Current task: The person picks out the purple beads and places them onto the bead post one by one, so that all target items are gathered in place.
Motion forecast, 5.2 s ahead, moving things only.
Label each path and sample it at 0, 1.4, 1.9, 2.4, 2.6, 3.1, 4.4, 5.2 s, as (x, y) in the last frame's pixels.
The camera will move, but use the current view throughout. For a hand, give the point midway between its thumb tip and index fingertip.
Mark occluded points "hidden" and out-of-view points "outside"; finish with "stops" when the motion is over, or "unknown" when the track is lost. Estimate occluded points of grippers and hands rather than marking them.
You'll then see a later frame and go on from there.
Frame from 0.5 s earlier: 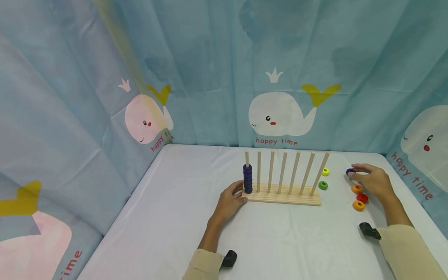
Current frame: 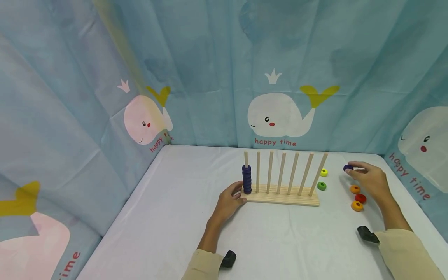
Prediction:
purple bead: (348, 168) (336, 144) (329, 141) (320, 139) (316, 138) (300, 140) (267, 146) (253, 148)
right hand: (348, 167) (335, 144) (327, 141) (318, 139) (313, 139) (298, 140) (265, 147) (249, 150)

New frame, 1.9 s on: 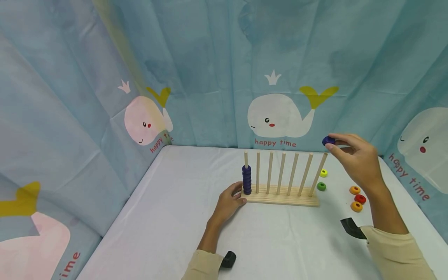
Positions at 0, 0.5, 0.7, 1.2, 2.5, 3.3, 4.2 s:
purple bead: (328, 142) (320, 139) (316, 139) (300, 140) (267, 147) (253, 149) (246, 158)
right hand: (327, 142) (318, 140) (313, 140) (298, 141) (265, 148) (249, 150) (243, 151)

